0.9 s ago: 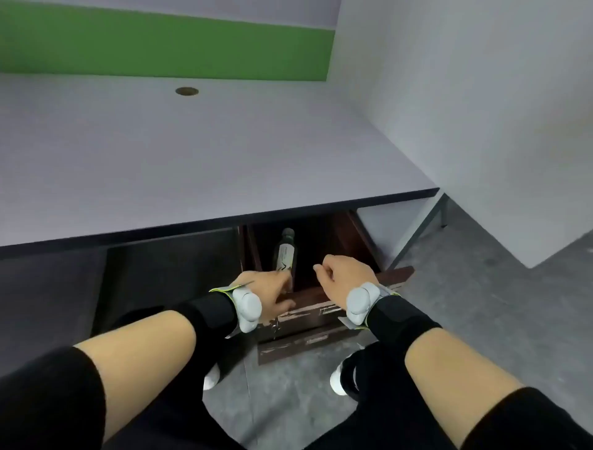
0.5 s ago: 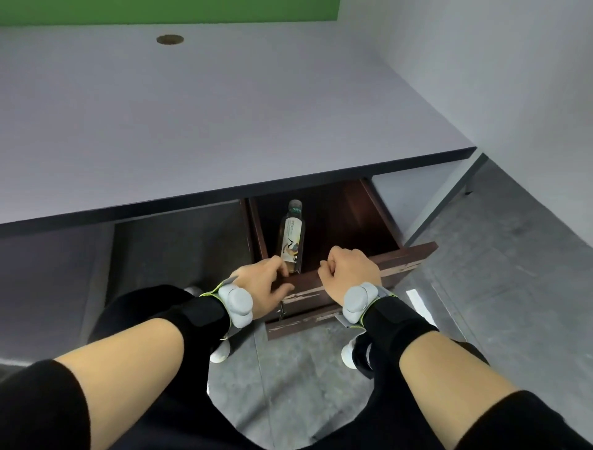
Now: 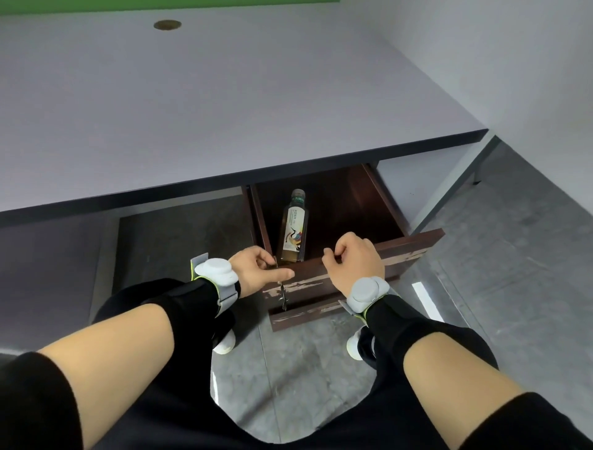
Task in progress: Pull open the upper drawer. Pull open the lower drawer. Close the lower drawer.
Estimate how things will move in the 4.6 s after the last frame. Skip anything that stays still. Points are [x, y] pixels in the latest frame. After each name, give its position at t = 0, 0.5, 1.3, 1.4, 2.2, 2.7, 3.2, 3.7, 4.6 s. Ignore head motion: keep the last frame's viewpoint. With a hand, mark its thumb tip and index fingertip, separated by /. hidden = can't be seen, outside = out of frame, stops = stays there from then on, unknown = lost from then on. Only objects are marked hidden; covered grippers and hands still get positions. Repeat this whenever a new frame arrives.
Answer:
brown wooden drawer with peeling front and lock: [345, 266] [340, 264] [331, 237] [330, 232] [314, 198] [312, 193] stops
dark brown wooden drawer: [322, 311] [322, 311] [322, 311] [322, 311] [322, 311] [322, 311] [322, 311] [322, 311] [334, 300]
left hand: [294, 271]/[273, 266] [295, 261]/[288, 275] [281, 228]/[276, 244] [278, 222]/[273, 238] [265, 225]/[252, 214] [267, 222]/[252, 203] [274, 247]/[271, 239] [269, 315]/[274, 311] [272, 316]/[272, 311]
right hand: [326, 249]/[338, 255] [343, 239]/[382, 255] [333, 209]/[366, 225] [330, 207]/[360, 220] [300, 219]/[308, 196] [324, 227]/[319, 224] [319, 262]/[322, 252] [327, 312]/[326, 306] [325, 300]/[323, 297]

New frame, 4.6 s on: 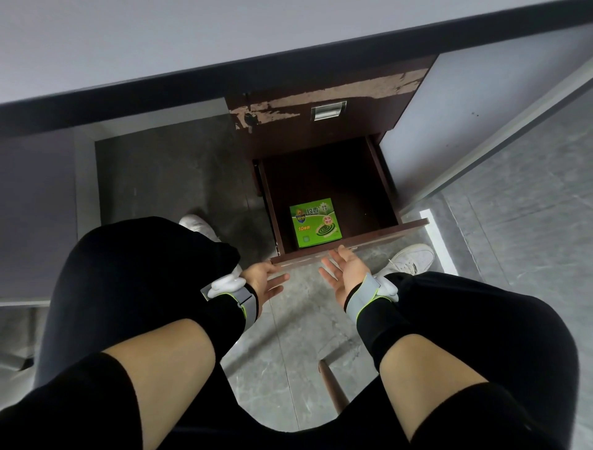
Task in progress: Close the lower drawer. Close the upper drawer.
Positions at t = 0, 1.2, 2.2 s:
dark brown wooden drawer: [346, 246] [340, 225] [319, 164]
left hand: [274, 269]/[274, 262] [271, 244]/[272, 240] [246, 156]/[258, 153]
right hand: [337, 251]/[335, 248] [332, 222]/[325, 221] [318, 182]/[311, 182]

